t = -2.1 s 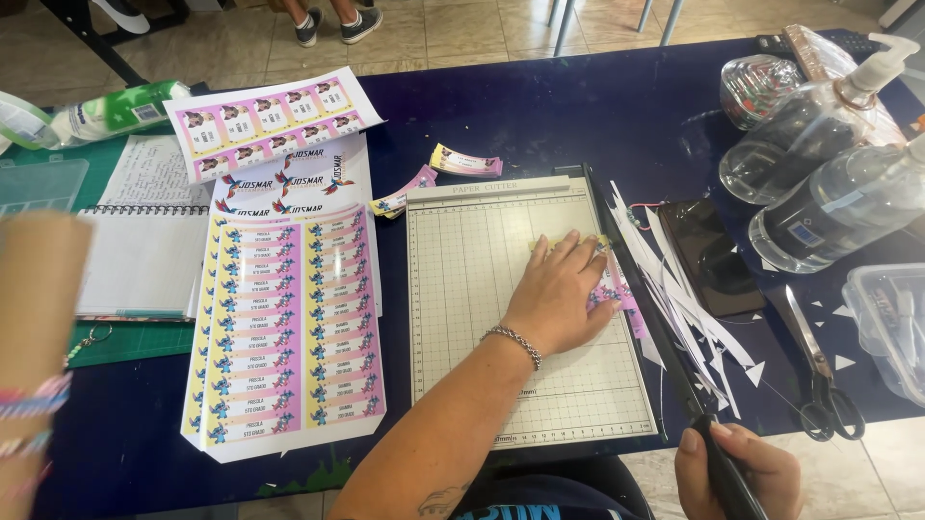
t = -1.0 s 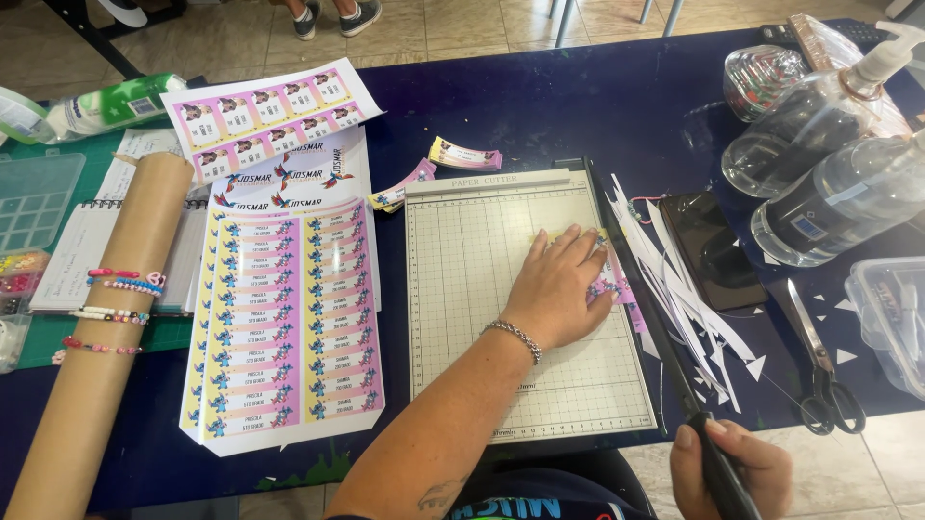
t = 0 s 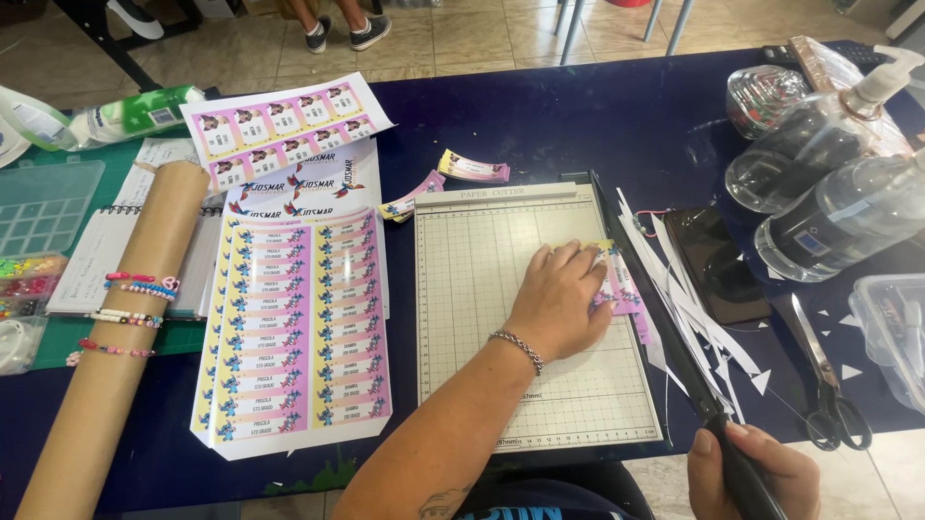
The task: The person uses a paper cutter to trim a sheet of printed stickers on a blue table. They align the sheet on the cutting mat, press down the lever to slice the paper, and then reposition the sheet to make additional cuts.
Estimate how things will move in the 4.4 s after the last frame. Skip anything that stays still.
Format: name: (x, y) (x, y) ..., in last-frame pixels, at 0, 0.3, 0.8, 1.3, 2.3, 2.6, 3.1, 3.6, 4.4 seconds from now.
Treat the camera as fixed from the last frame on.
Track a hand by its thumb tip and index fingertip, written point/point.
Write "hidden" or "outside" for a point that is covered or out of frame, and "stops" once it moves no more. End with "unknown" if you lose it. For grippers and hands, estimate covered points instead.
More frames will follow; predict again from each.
right hand: (700, 440)/(740, 432) (696, 442)/(734, 436) (692, 444)/(730, 441) (689, 443)/(726, 442) (689, 442)/(725, 444) (688, 442)/(725, 444) (692, 436)/(729, 438) (707, 425)/(744, 430) (696, 435)/(729, 441)

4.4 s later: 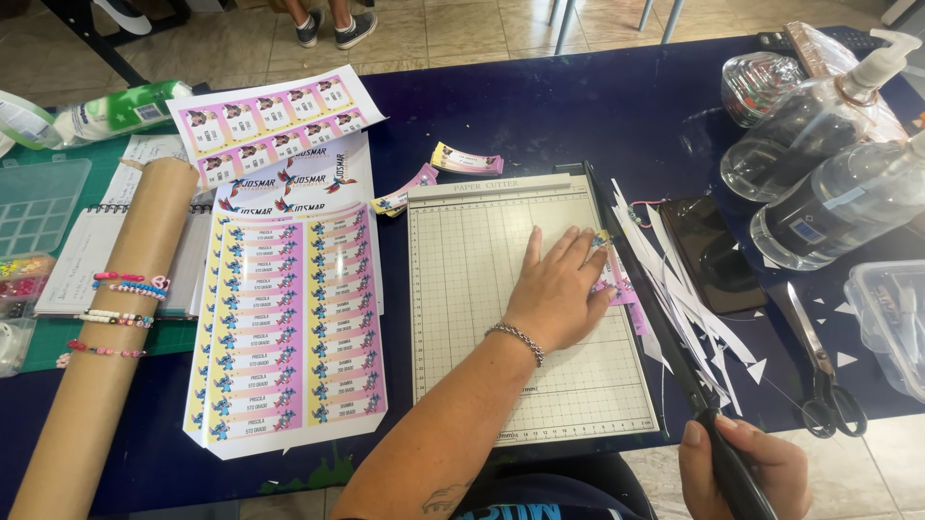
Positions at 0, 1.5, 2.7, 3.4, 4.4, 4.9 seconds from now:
black paper cutter lever arm: (682, 373) (687, 363) (679, 372) (652, 379) (650, 361) (650, 361)
small pink and yellow label strip: (611, 273) (611, 268) (614, 271) (610, 269) (616, 275) (580, 288)
left hand: (617, 288)/(608, 250) (605, 287)/(596, 256) (613, 286)/(613, 248) (620, 290)/(612, 252) (619, 289)/(611, 260) (544, 252)/(557, 225)
right hand: (692, 426)/(725, 432) (701, 417)/(736, 421) (687, 432)/(725, 433) (651, 441)/(689, 443) (671, 291)/(645, 273) (607, 332)/(583, 313)

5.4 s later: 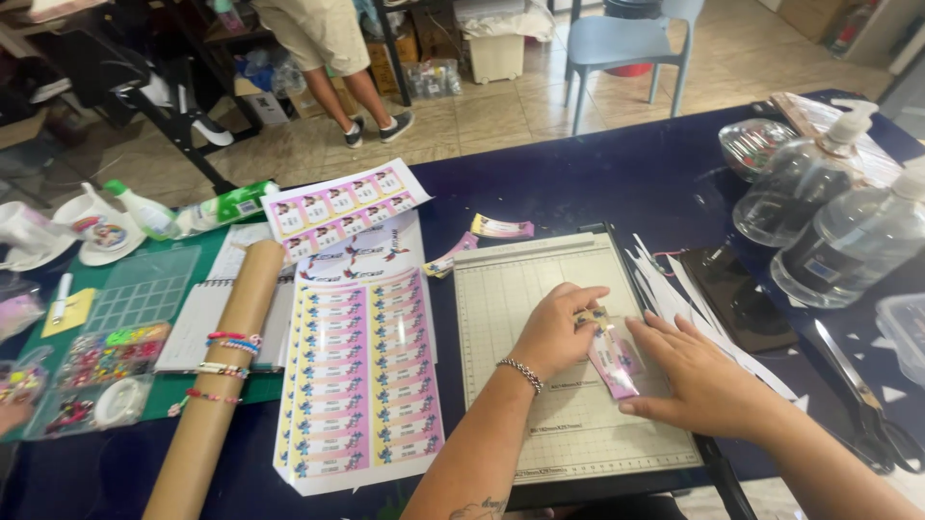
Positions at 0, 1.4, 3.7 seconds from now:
small pink and yellow label strip: (608, 355) (579, 354) (556, 219)
sheet of pink and yellow name stickers: (361, 376) (361, 376) (451, 349)
left hand: (590, 325)/(609, 293) (542, 378)/(556, 351) (358, 347)/(365, 328)
right hand: (624, 407)/(629, 323) (606, 353)/(590, 338) (779, 433)/(789, 398)

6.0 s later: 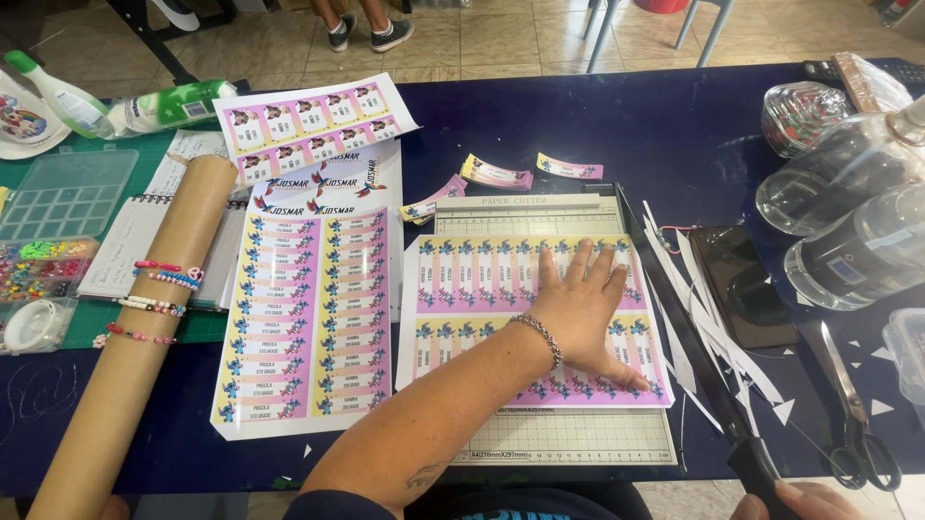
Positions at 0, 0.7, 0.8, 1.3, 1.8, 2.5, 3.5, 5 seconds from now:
black paper cutter lever arm: (714, 383) (716, 386) (716, 388) (718, 389) (714, 391) (695, 407) (744, 371) hidden
sheet of pink and yellow name stickers: (532, 319) (533, 319) (534, 321) (535, 320) (536, 321) (532, 319) (570, 407) (537, 315)
left hand: (647, 392)/(625, 268) (650, 391)/(643, 285) (654, 393)/(642, 287) (660, 410)/(640, 284) (659, 414)/(638, 278) (660, 419)/(639, 278) (560, 419)/(566, 368) (646, 369)/(623, 255)
right hand: (737, 507)/(781, 484) (748, 495)/(781, 479) (747, 495)/(769, 479) (747, 490)/(786, 473) (743, 496)/(778, 473) (712, 492)/(743, 487) (772, 414)/(812, 400) unknown

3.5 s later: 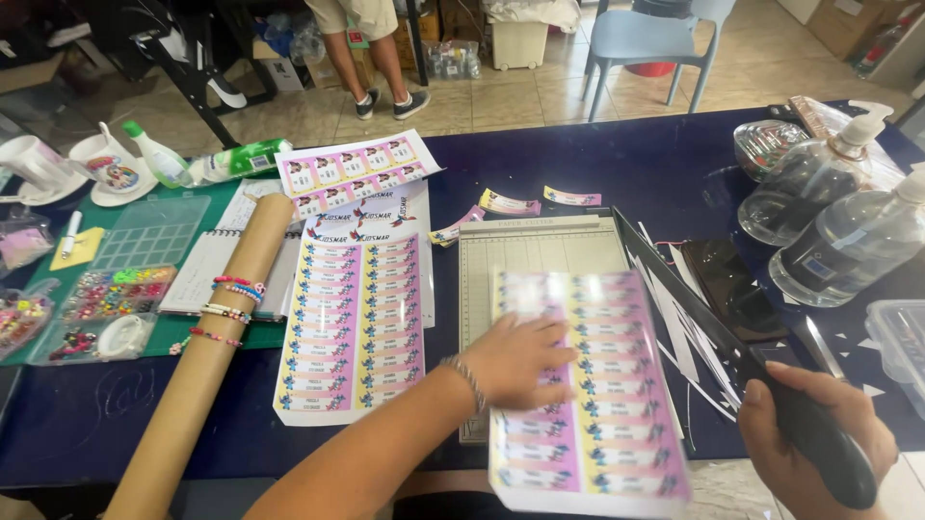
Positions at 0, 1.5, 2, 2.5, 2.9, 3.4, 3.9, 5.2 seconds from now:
black paper cutter lever arm: (730, 350) hidden (713, 361) stops
sheet of pink and yellow name stickers: (581, 387) (549, 313) stops
left hand: (573, 393)/(576, 357) (644, 349)/(620, 261) (644, 348)/(621, 261) (644, 348)/(621, 261) (645, 349)/(625, 263) (657, 381)/(636, 297) (658, 383)/(636, 297) (655, 380)/(621, 272)

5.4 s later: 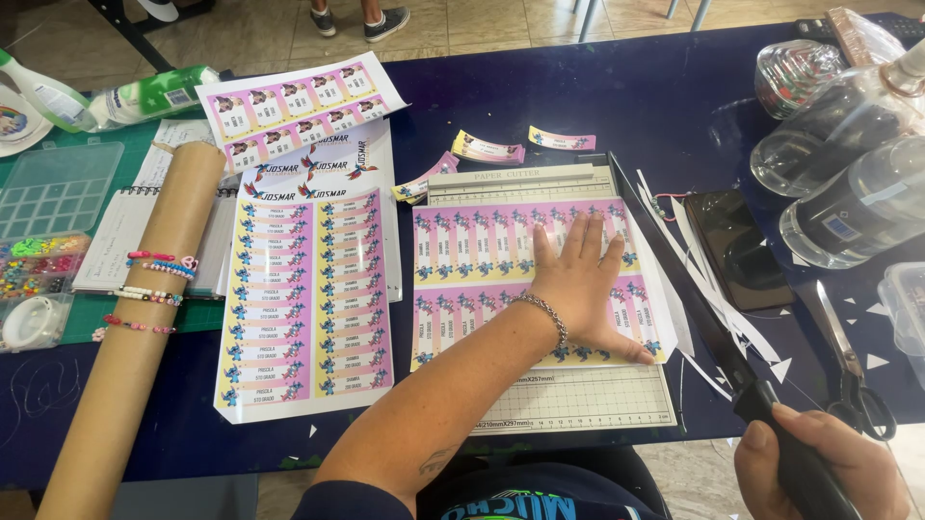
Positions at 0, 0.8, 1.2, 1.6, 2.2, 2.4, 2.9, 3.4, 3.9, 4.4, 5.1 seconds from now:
black paper cutter lever arm: (724, 344) (722, 346) (720, 346) (721, 347) (679, 379) (682, 381) (690, 361) (693, 361) (707, 361) (689, 366) (699, 359)
left hand: (654, 367)/(619, 234) (653, 367)/(618, 234) (653, 367)/(625, 247) (653, 368)/(627, 249) (656, 368)/(629, 251) stops
right hand: (757, 424)/(793, 406) (754, 427)/(793, 416) (750, 425)/(793, 416) (750, 429)/(793, 420) (691, 460)/(712, 455) (691, 460)/(715, 453) (697, 441)/(712, 448) (703, 437)/(733, 439) (730, 422)/(757, 423) (698, 435)/(729, 434) (716, 430)/(750, 428)

